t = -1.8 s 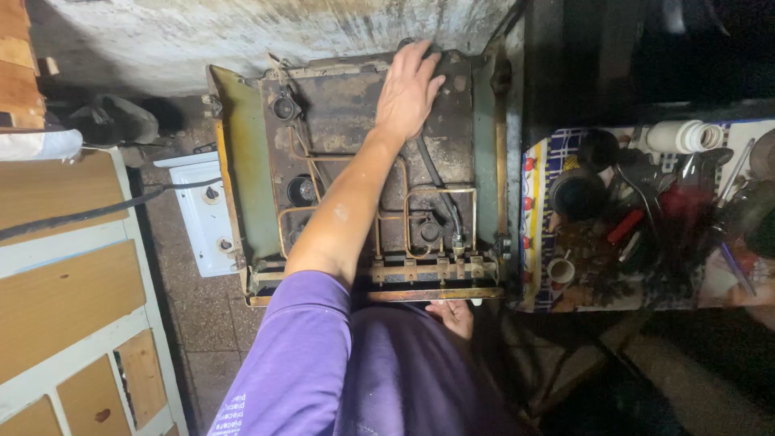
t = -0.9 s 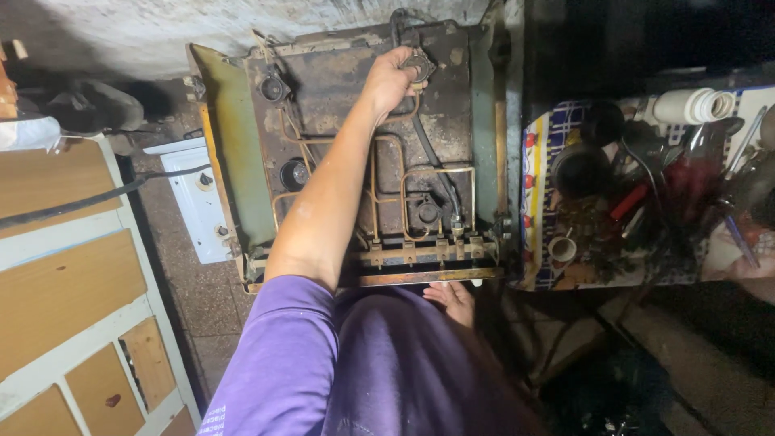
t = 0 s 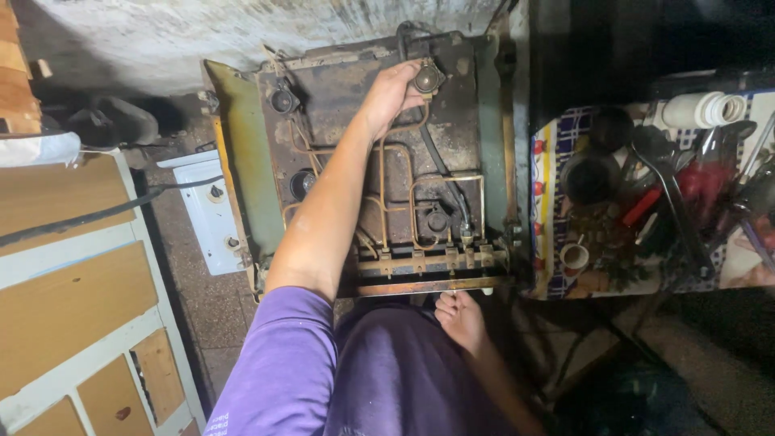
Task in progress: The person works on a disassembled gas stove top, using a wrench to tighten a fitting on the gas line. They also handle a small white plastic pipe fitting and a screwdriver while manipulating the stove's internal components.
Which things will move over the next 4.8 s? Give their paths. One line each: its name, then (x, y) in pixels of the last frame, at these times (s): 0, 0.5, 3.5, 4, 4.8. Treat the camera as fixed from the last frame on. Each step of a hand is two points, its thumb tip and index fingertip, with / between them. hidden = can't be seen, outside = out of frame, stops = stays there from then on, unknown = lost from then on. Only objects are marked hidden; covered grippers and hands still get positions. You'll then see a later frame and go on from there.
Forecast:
left hand: (416, 69)/(426, 64) (419, 70)/(428, 63) (390, 61)/(395, 53) (317, 217)/(326, 200) (371, 367)/(374, 298)
right hand: (456, 291)/(457, 302) (451, 295)/(443, 300) (442, 301)/(448, 311) (457, 280)/(444, 288) (392, 362)/(394, 344)

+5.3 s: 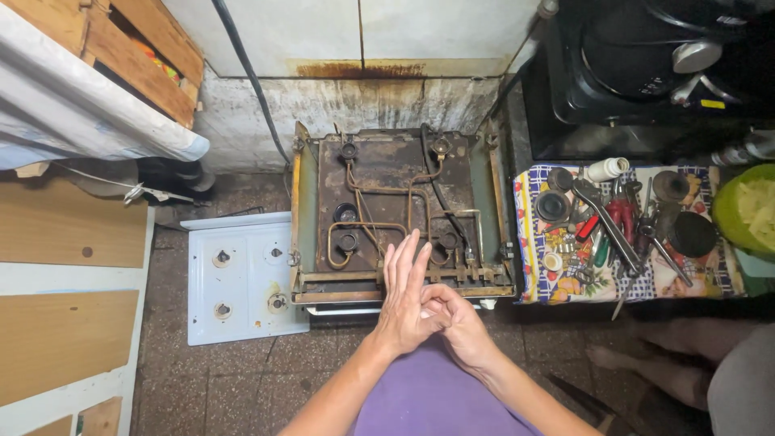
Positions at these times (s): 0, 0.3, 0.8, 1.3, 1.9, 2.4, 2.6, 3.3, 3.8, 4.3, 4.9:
left hand: (449, 322)/(428, 246) (447, 325)/(429, 248) (442, 316)/(429, 245) (440, 311)/(431, 241) (371, 213)/(442, 174) (381, 212)/(436, 180) (357, 222)/(401, 198) (260, 267)/(259, 275) (259, 272)/(279, 283) (268, 266)/(275, 287) (269, 263)/(281, 283)
right hand: (437, 322)/(423, 302) (421, 313)/(422, 305) (418, 316)/(420, 307) (420, 315)/(422, 306) (416, 307)/(419, 258) (397, 319)/(415, 241) (415, 343)/(403, 294) (617, 287)/(613, 286) (603, 287)/(587, 292) (609, 297)/(600, 308) (613, 292)/(603, 306)

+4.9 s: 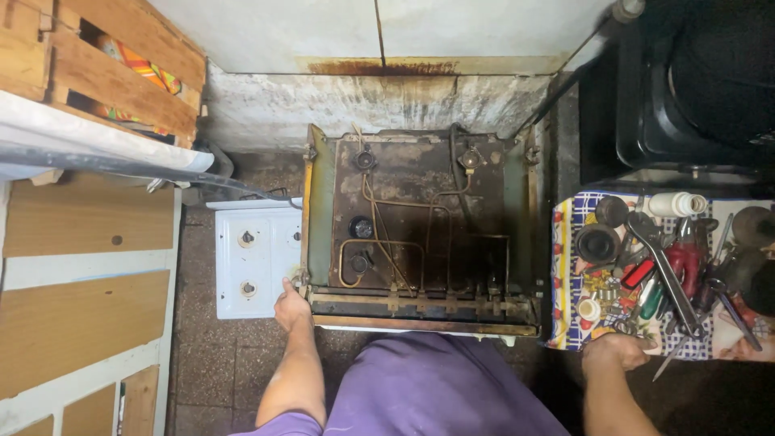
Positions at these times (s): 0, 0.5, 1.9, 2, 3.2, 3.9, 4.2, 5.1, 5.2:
left hand: (283, 280)/(296, 296) (283, 277)/(296, 292) (287, 278)/(296, 291) (287, 278)/(296, 291) (285, 283)/(296, 297) (222, 334)/(261, 298) (205, 343)/(245, 292) (312, 209)/(305, 215) (321, 206)/(304, 209)
right hand: (658, 348)/(643, 356) (657, 343)/(639, 345) (654, 344)/(638, 347) (654, 342)/(640, 347) (654, 350)/(634, 349) (659, 344)/(644, 338) (653, 344)/(629, 325) (657, 336)/(639, 333) (657, 338)/(633, 329)

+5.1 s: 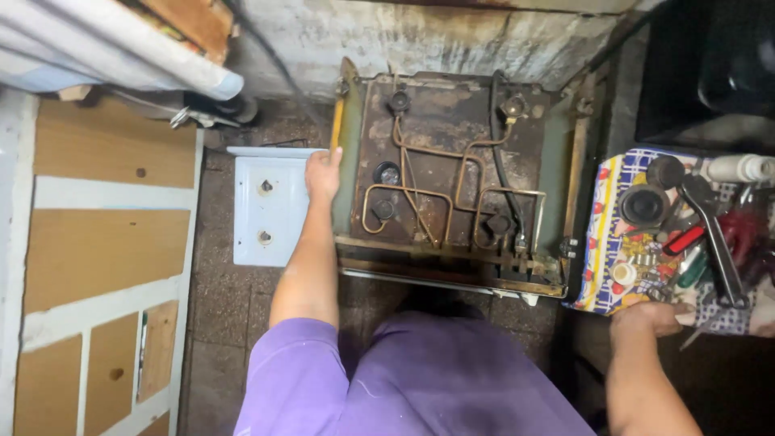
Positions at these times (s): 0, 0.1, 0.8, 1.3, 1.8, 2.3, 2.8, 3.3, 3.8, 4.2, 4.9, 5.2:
left hand: (339, 149)/(330, 155) (348, 147)/(329, 150) (325, 152)/(331, 154) (311, 242)/(323, 238) (289, 228)/(316, 235) (293, 218)/(319, 234) (296, 214)/(322, 229) (296, 220)/(323, 234) (301, 218)/(324, 230) stops
right hand: (692, 303)/(670, 301) (691, 305)/(664, 296) (691, 304)/(672, 309) (689, 299)/(668, 307) (675, 295)/(655, 308) (674, 297)/(659, 311) (682, 297)/(665, 313) (687, 303)/(667, 314) stops

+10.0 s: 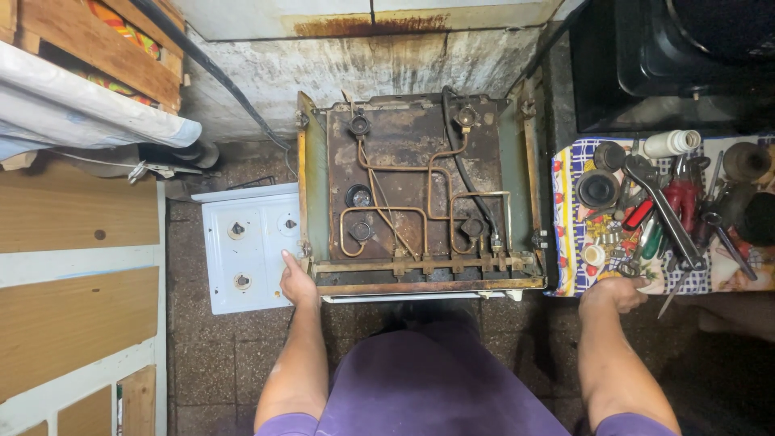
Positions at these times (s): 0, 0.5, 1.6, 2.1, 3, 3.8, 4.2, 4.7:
left hand: (281, 252)/(302, 262) (282, 252)/(302, 262) (280, 253)/(297, 262) (261, 317)/(291, 299) (149, 300)/(183, 295) (242, 343)/(260, 342) (263, 225)/(280, 233) (344, 215)/(352, 220)
right hand: (649, 283)/(640, 295) (649, 283)/(640, 295) (642, 284)/(636, 295) (644, 280)/(633, 282) (539, 321)/(532, 331) (458, 320)/(456, 321) (448, 331)/(447, 327) (436, 350)/(435, 346)

